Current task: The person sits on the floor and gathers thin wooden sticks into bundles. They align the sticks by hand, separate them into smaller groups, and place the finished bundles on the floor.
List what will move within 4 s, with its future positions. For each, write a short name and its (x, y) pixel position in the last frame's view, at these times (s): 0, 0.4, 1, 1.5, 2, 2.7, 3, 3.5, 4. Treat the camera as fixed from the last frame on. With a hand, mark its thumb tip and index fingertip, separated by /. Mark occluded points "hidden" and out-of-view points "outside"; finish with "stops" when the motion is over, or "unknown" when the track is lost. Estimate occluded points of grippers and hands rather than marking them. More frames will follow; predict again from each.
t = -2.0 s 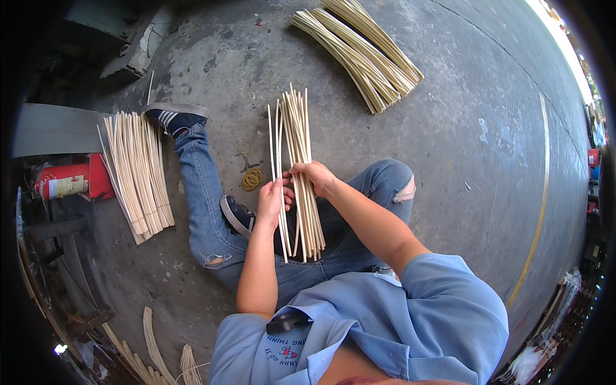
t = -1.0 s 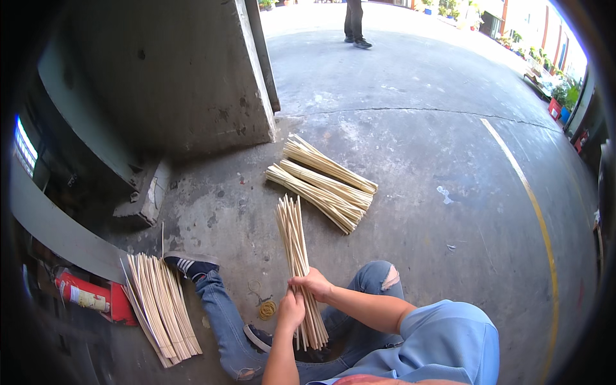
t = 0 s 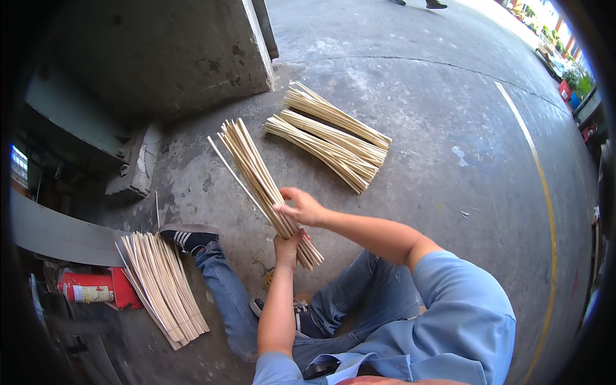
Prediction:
loose bundle of thin wooden sticks: (267, 195) (281, 180) (272, 219) stops
bundle of pale wooden sticks: (322, 150) (321, 146) (336, 157) (310, 227) (276, 221) (256, 301) (255, 311) (257, 316) (258, 317)
left hand: (302, 227)/(300, 225) (301, 203)/(293, 208) (287, 224)/(275, 222) (297, 254)/(277, 243) (311, 256)/(292, 239) (296, 289)/(274, 269) (292, 298)/(261, 269) (291, 298)/(263, 274) (284, 303)/(254, 275)
right hand: (270, 208)/(277, 195) (328, 163)/(334, 141) (338, 168)/(342, 149) (323, 223)/(307, 209) (332, 294)/(333, 261) (286, 341)/(260, 250) (281, 315)/(272, 283) (285, 309)/(281, 289) (282, 305)/(279, 275)

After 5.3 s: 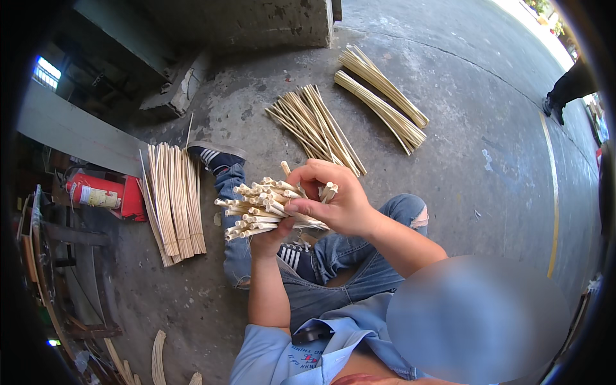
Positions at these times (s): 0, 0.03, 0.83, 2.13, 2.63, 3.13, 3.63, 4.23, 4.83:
bundle of pale wooden sticks: (271, 208) (271, 208) (272, 204) (269, 202) (269, 202) (268, 203) (268, 201) (273, 198) (280, 193)
left hand: (292, 218)/(274, 187) (293, 219)/(275, 187) (292, 216)/(276, 183) (279, 210)/(263, 183) (280, 211)/(263, 184) (281, 209)/(265, 184) (285, 206)/(274, 186) (292, 203)/(278, 181) (296, 198)/(281, 179)
right hand: (288, 211)/(291, 185) (289, 211)/(292, 187) (293, 194)/(294, 174) (293, 201)/(291, 181) (294, 193)/(300, 184) (294, 196)/(293, 187) (297, 199)/(294, 183) (297, 195)/(300, 179) (298, 190)/(299, 182)

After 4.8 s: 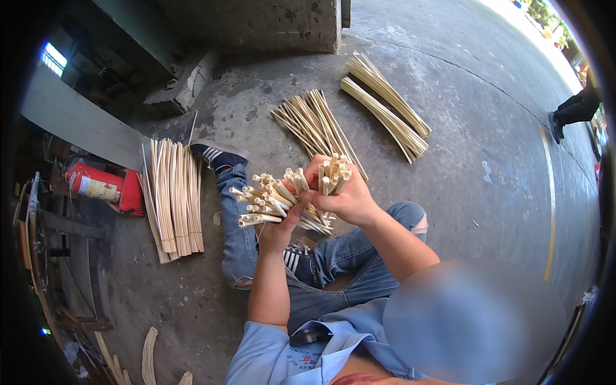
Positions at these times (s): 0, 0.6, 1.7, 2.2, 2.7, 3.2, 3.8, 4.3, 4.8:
left hand: (301, 204)/(287, 185) (302, 207)/(285, 182) (294, 206)/(274, 176) (292, 204)/(274, 177) (291, 205)/(273, 178) (297, 205)/(281, 177) stops
right hand: (305, 197)/(306, 189) (309, 195)/(310, 182) (318, 197)/(330, 174) (333, 178)/(339, 155) (327, 178)/(332, 163) (311, 205)/(322, 188) (309, 198)/(319, 189) stops

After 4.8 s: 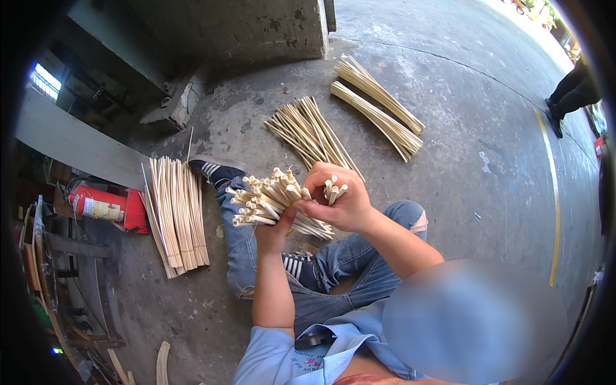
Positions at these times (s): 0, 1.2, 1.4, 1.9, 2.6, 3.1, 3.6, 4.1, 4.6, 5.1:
bundle of pale wooden sticks: (278, 203) (279, 201) (278, 200) (278, 201) (279, 200) (280, 200) (280, 199) (283, 198) (284, 193) (286, 192)
left hand: (295, 207)/(278, 186) (289, 205)/(275, 184) (291, 204)/(280, 185) (292, 205)/(280, 186) (294, 204)/(283, 185) (295, 205)/(282, 183) (296, 205)/(281, 187) (299, 205)/(285, 186) (304, 197)/(290, 179) (308, 199)/(293, 181)
right hand: (300, 202)/(309, 196) (315, 193)/(319, 185) (301, 199)/(310, 186) (304, 196)/(310, 176) (299, 191)/(305, 174) (294, 191)/(295, 184) (292, 195)/(291, 180) (298, 188)/(296, 174) (290, 196)/(298, 186) (295, 195)/(299, 176)

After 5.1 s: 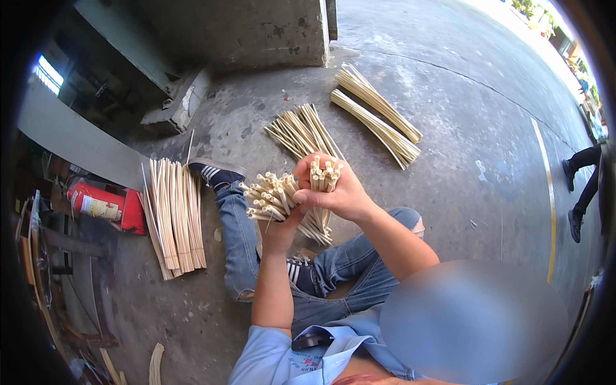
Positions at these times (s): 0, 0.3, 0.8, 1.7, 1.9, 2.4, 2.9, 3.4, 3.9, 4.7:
bundle of pale wooden sticks: (287, 195) (285, 196) (289, 206) (291, 196) (294, 194) (301, 194) (302, 187) (303, 190) (302, 186) (306, 185)
left hand: (308, 204)/(293, 186) (305, 203)/(291, 186) (270, 190)/(258, 180) (304, 204)/(288, 189) (306, 204)/(289, 187) (296, 197)/(287, 184) (302, 196)/(288, 186) stops
right hand: (297, 198)/(300, 180) (289, 203)/(296, 186) (287, 189)/(288, 174) (301, 198)/(302, 184) (304, 196)/(304, 182) (304, 188)/(303, 169) (298, 189)/(300, 165) (300, 189)/(301, 166) (297, 191)/(299, 167) (295, 191)/(295, 165)

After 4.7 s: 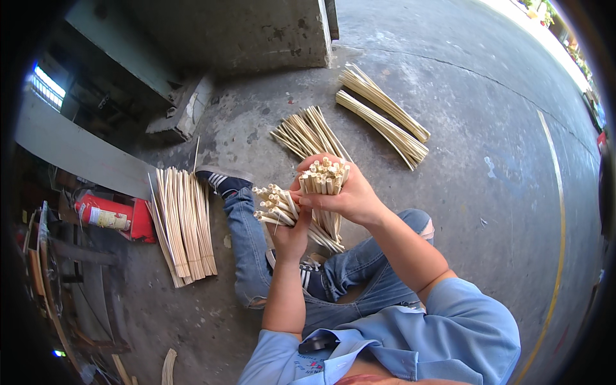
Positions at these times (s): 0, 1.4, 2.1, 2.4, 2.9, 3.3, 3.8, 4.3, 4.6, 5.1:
left hand: (310, 202)/(299, 192) (309, 204)/(300, 205) (314, 208)/(301, 199) (306, 211)/(293, 195) (300, 218)/(294, 195) (300, 211)/(296, 197) (309, 210)/(299, 203) (295, 213)/(294, 195) (301, 210)/(296, 200) (299, 208)/(290, 199)
right hand: (303, 201)/(302, 174) (308, 203)/(310, 177) (307, 210)/(307, 184) (308, 198)/(311, 177) (305, 204)/(305, 175) (306, 204)/(305, 170) (308, 211)/(305, 178) (317, 201)/(316, 175) (313, 213)/(311, 178) (309, 207)/(314, 181)

